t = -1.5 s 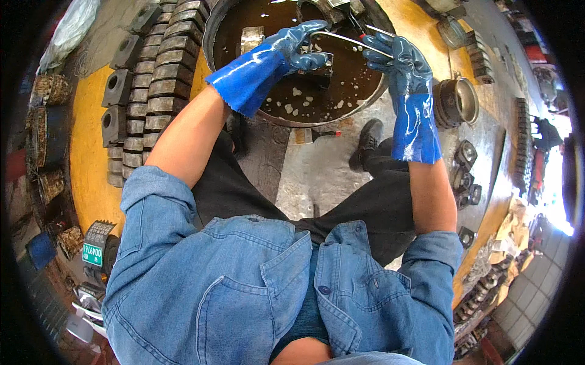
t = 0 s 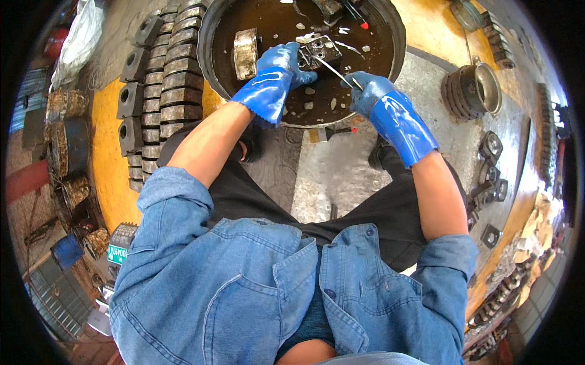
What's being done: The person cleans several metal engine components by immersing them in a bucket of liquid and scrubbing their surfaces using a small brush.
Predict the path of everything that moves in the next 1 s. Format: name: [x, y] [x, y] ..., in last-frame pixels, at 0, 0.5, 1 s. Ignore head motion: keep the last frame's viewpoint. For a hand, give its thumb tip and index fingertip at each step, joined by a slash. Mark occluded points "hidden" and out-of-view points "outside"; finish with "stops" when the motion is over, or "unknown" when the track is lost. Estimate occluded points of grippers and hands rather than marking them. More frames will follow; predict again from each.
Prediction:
thin bent metal rod tool: [333, 70] [339, 53] [337, 51]
dark blocky metal engine component: [318, 52] [309, 38] [308, 38]
left hand: [310, 73]/[297, 53] [288, 81]/[308, 50] [308, 65]/[300, 48]
right hand: [357, 90]/[348, 84] [348, 77]/[345, 77] [340, 71]/[338, 76]

